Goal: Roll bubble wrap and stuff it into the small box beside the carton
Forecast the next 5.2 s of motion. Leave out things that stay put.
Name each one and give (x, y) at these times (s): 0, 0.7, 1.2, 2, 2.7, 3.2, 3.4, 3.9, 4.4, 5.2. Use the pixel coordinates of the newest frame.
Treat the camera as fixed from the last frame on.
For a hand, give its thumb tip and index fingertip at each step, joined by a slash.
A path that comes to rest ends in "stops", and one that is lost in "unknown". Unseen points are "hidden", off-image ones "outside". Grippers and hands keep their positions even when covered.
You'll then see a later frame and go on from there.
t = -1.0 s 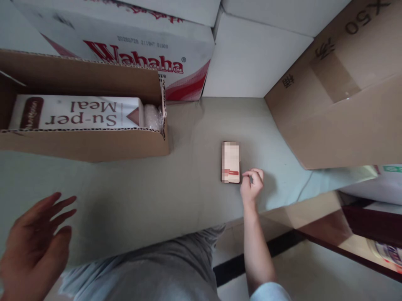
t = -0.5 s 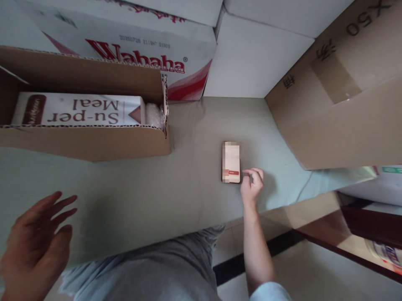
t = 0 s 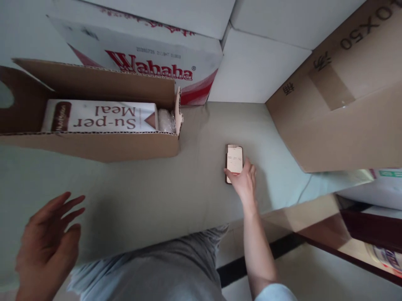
small open cardboard box holding a Su-per Meal carton: (100, 117) (100, 117) (115, 129) (102, 133) (110, 97) stops
bubble wrap sheet: (165, 121) (165, 121) (165, 121) (164, 139) (163, 166) (159, 193) (159, 183) (149, 178) (145, 199) (142, 188)
left hand: (90, 221)/(70, 196) (41, 218)/(24, 194) (64, 177)/(10, 136) (80, 168)/(91, 176) (71, 109)/(89, 117) (73, 116)/(79, 111) (59, 165)/(63, 145) (126, 194)/(135, 180) (108, 194)/(121, 186) (114, 189)/(91, 163)
right hand: (227, 169)/(246, 158) (229, 163)/(244, 149) (167, 169)/(173, 150) (175, 146)/(167, 140) (183, 155)/(181, 150) (176, 170)/(175, 161) (172, 171)/(170, 171) (129, 207)/(134, 197) (160, 200)/(155, 196) (163, 196)/(159, 178)

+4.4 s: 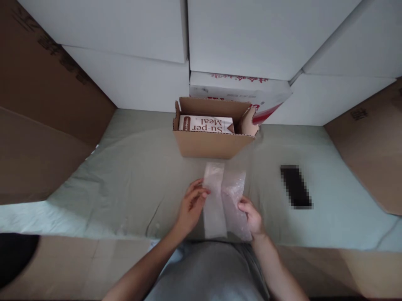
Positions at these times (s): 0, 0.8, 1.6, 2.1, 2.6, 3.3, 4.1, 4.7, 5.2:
bubble wrap sheet: (225, 201) (211, 192) (213, 199) (213, 202) (212, 199) (213, 192) (217, 194) (215, 188) (217, 190)
left hand: (206, 193)/(208, 188) (191, 189)/(184, 168) (206, 208)/(203, 185) (202, 208)/(204, 186) (193, 223)/(201, 217) (193, 197)/(191, 185) (194, 202)/(198, 195) (193, 187)/(193, 175) (215, 213)/(222, 199)
right hand: (238, 205)/(231, 201) (227, 203)/(224, 187) (219, 217)/(221, 196) (224, 202)/(228, 182) (231, 233)/(228, 209) (236, 207)/(231, 200) (243, 204)/(237, 197) (236, 190)/(236, 178) (229, 212)/(229, 193)

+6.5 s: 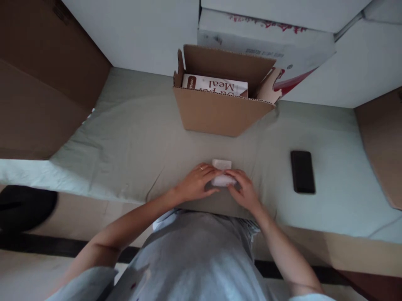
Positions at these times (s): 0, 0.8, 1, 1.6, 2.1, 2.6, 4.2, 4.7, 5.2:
small open cardboard box holding a Su-per Meal carton: (223, 94) (223, 94) (223, 94) (223, 95) (225, 118) (225, 115) hidden (213, 174) (225, 151)
bubble wrap sheet: (222, 175) (220, 164) (219, 174) (290, 69) (260, 112) (256, 113) hidden (252, 174) (262, 152)
left hand: (219, 188)/(223, 171) (220, 173)/(216, 157) (219, 182)/(222, 168) (200, 102)/(209, 94) (205, 144)/(212, 147) (205, 141)/(213, 146) unknown
right hand: (228, 181)/(223, 169) (222, 178)/(223, 167) (226, 183)/(231, 170) (293, 77)/(298, 75) (263, 110)/(274, 93) (257, 116)/(255, 122) unknown

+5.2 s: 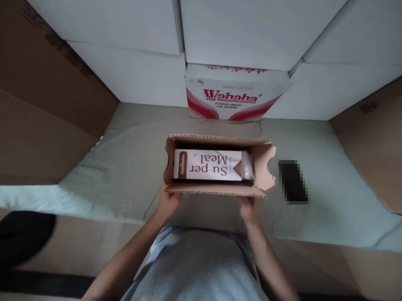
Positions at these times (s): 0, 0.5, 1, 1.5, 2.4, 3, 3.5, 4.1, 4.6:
small open cardboard box holding a Su-per Meal carton: (217, 166) (214, 150) (212, 148) (216, 138) (221, 130) stops
bubble wrap sheet: (247, 166) (240, 155) (241, 154) (254, 135) (218, 185) (218, 183) (221, 188) (240, 191) (231, 191)
left hand: (185, 181)/(185, 174) (183, 171)/(169, 151) (181, 169)/(181, 165) (187, 158)/(187, 155) (204, 192)/(214, 179) (190, 192)/(198, 187) (201, 202)/(202, 203) (229, 214)/(226, 191) (216, 196)/(220, 192)
right hand: (238, 192)/(235, 187) (260, 171)/(261, 153) (243, 157)/(244, 152) (267, 133)/(262, 129) (229, 187)/(229, 184) (241, 184)/(238, 176) (245, 192)/(240, 187) (231, 205)/(226, 199) (237, 193)/(230, 181)

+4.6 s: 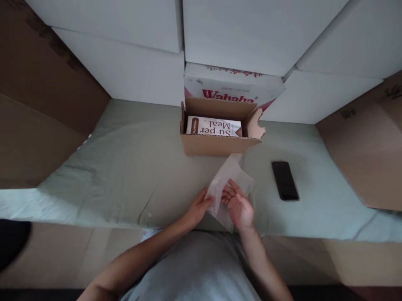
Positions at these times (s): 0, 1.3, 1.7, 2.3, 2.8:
bubble wrap sheet: (229, 191) (213, 199) (214, 197) (214, 191) (215, 189)
left hand: (214, 196)/(218, 192) (208, 194)/(206, 174) (201, 216)/(203, 192) (191, 206)/(197, 202) (193, 195)/(193, 184)
right hand: (235, 193)/(228, 181) (220, 191)/(226, 174) (222, 209)/(225, 191) (236, 214)/(232, 207) (235, 205)/(230, 197)

